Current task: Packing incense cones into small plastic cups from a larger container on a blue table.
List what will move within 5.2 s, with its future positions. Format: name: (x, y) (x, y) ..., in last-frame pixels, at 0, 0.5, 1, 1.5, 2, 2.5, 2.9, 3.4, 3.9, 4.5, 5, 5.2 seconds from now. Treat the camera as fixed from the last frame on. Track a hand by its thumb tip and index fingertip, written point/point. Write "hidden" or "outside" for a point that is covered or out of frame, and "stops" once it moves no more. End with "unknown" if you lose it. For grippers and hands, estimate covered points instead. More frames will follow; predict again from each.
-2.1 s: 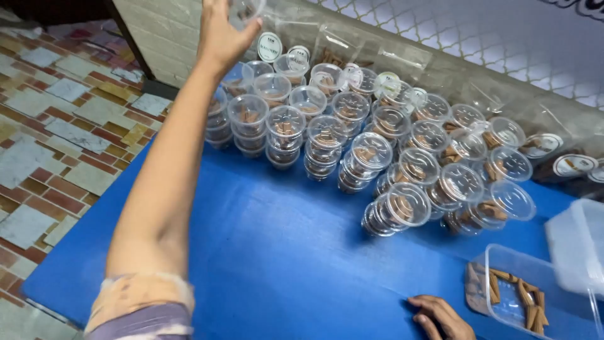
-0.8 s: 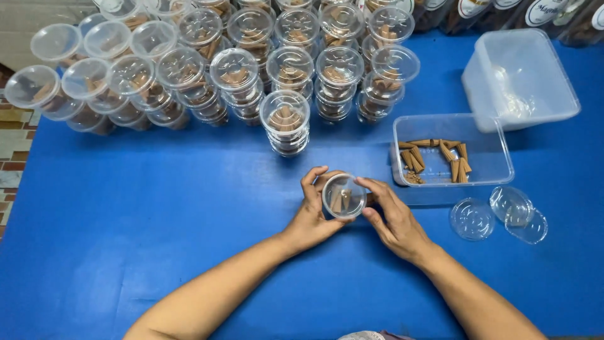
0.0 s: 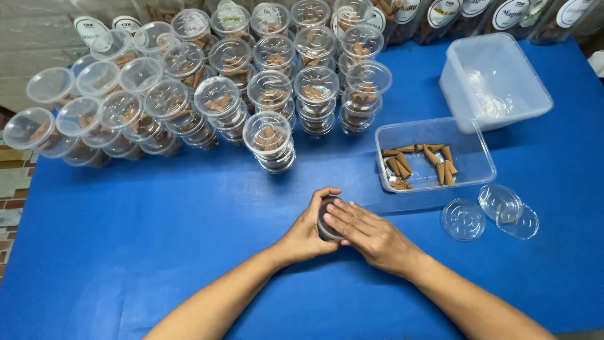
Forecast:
small clear plastic cup: (333, 220) (333, 223) (335, 221) (327, 208) (340, 193) (348, 193) (357, 195) (357, 194) (353, 197) (356, 192) (353, 198) (353, 199)
round clear plastic lid: (335, 217) (335, 220) (336, 217) (379, 205) (367, 235) stops
brown incense cone: hidden hidden hidden hidden hidden hidden hidden hidden (406, 160) (391, 165) (349, 197) (345, 200)
left hand: (338, 243)/(342, 190) (342, 243)/(343, 200) (347, 246)/(340, 193) (343, 226)/(310, 181) (361, 207)/(323, 172) (363, 211)/(330, 171) (366, 214)/(341, 173) (367, 212)/(342, 172) (369, 215)/(340, 179) (360, 210)/(348, 178) (363, 213)/(342, 185) (362, 214)/(343, 184)
right hand: (339, 241)/(325, 218) (339, 238)/(328, 220) (340, 233)/(329, 216) (384, 205)/(373, 191) (375, 217)/(363, 211) (417, 162)/(414, 162) (399, 170)/(399, 153) (404, 172)/(403, 161) (411, 170)/(408, 161) (395, 179)/(392, 169) (358, 202)/(352, 193) (356, 207)/(349, 197)

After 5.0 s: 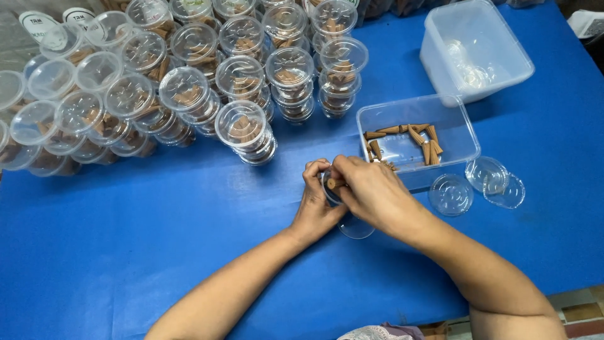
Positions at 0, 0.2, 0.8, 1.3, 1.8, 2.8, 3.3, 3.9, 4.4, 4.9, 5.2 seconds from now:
brown incense cone: (335, 183) (331, 187) (341, 179) (340, 181) (344, 177) (340, 169) (342, 171) (342, 171) (342, 172) hidden hidden
brown incense cone: (416, 136) (416, 136) (416, 136) (416, 136) hidden hidden hidden (408, 130) (354, 161) (336, 169) (338, 169)
right hand: (344, 188)/(338, 179) (343, 193)/(335, 183) (352, 189)/(349, 175) (350, 188)/(349, 183) (372, 161)/(371, 155) (415, 145)/(412, 139) (416, 146)/(412, 141) (416, 141)/(413, 140) (368, 173)/(362, 172) (351, 177)/(347, 177) (354, 177)/(348, 179)

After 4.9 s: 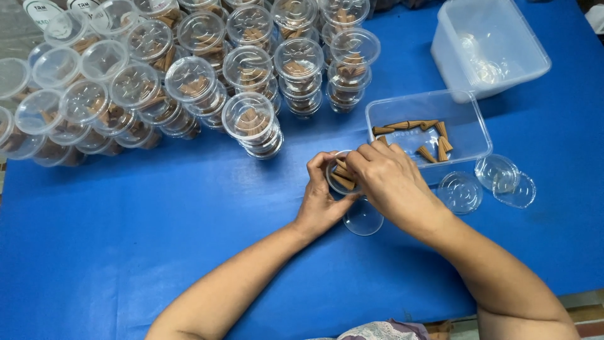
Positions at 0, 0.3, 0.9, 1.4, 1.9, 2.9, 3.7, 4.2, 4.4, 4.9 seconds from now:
small clear plastic cup: (346, 174) (348, 174) (341, 169) (334, 164) (327, 167) (350, 195) (348, 203) (339, 201) stops
round clear plastic lid: (363, 216) (363, 216) (363, 216) (360, 217) (359, 215) (355, 213) (348, 202) (338, 199) (336, 200) (337, 205)
brown incense cone: (343, 164) (345, 165) (343, 163) (337, 161) (331, 165) hidden hidden hidden hidden hidden
left hand: (364, 189)/(334, 158) (363, 191)/(335, 158) (358, 185)/(328, 155) (349, 181)/(317, 147) (343, 183)/(310, 151) (360, 236)/(342, 172) (343, 199)/(337, 185) (327, 188)/(331, 180) (329, 188)/(332, 181) (326, 186)/(332, 186)
right hand: (359, 173)/(354, 173) (361, 173)/(356, 175) (367, 168)/(366, 178) (371, 252)/(345, 216) (362, 236)/(349, 217) (354, 204)/(352, 191) (351, 199)/(348, 178) (349, 200)/(344, 171) (349, 199)/(347, 170) (353, 192)/(342, 184)

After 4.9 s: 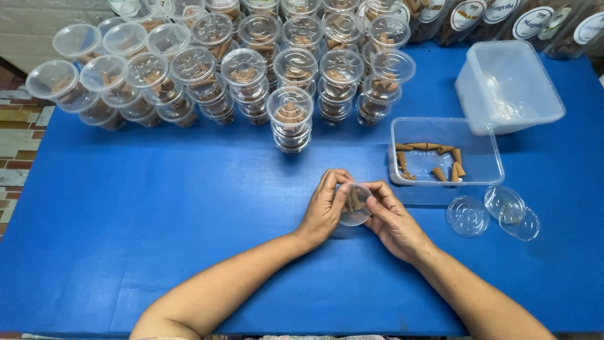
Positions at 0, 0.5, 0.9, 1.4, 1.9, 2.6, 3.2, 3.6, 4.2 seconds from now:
small clear plastic cup: (352, 204) (351, 207) (357, 203) (364, 184) (362, 181) (372, 198) (351, 204) stops
round clear plastic lid: (352, 204) (352, 207) (358, 203) (365, 182) (363, 179) (373, 196) (353, 203) stops
left hand: (346, 184)/(350, 186) (355, 189)/(353, 190) (357, 191)/(355, 180) (362, 193)/(355, 163) (365, 201)/(355, 163) (372, 219)/(378, 179) (344, 186)/(349, 184) (355, 194)/(354, 188) (352, 189)/(352, 188)
right hand: (369, 195)/(359, 188) (368, 195)/(361, 190) (376, 192)/(369, 185) (365, 199)/(376, 169) (368, 194)/(370, 170) (364, 200)/(370, 173) (373, 195)/(366, 190) (373, 196)/(371, 195) (370, 196)/(370, 198)

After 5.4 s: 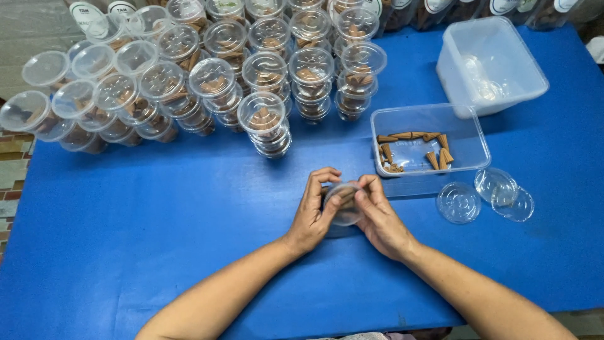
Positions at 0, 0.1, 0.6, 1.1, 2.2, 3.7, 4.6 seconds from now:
small clear plastic cup: (343, 204) (347, 199) (337, 211) (339, 209) (350, 203) (356, 201) (341, 217)
round clear plastic lid: (343, 204) (347, 199) (336, 211) (339, 209) (350, 202) (356, 200) (341, 214)
left hand: (339, 195)/(341, 183) (335, 191)/(338, 183) (338, 193)/(342, 192) (333, 194)/(337, 190) (341, 196)/(340, 187) (362, 227)/(360, 195) (342, 224)/(347, 205)
right hand: (358, 189)/(357, 188) (363, 187)/(362, 186) (351, 194)/(351, 194) (359, 192)/(358, 190) (367, 185)/(361, 185) (373, 180)/(365, 179) (356, 201)/(346, 187)

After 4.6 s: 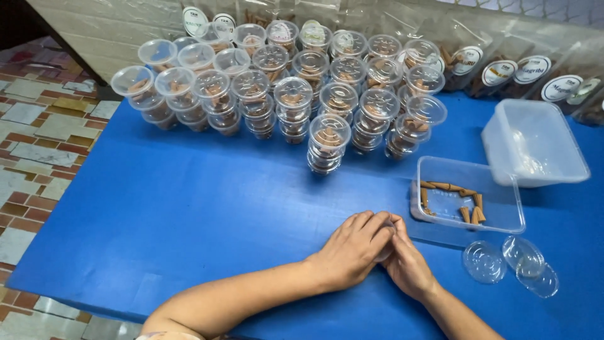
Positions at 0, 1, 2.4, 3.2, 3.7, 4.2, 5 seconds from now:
small clear plastic cup: (381, 241) outside hidden hidden (180, 34) stops
round clear plastic lid: (382, 238) outside hidden hidden (179, 30) stops
small lidded plastic cup with cones: (218, 37) (218, 37) (218, 37) outside (300, 216) (376, 233) (368, 238)
left hand: (384, 246)/(392, 231) (165, 14)/outside (192, 27)/outside (213, 16)/outside (297, 244)/(320, 197) (389, 260)/(369, 204) (376, 258)/(370, 211)
right hand: (392, 232)/(382, 217) (369, 255)/(363, 236) (363, 257)/(361, 252) (362, 257)/(357, 254) (369, 248)/(355, 239) (388, 232)/(383, 208) (369, 254)/(357, 229)

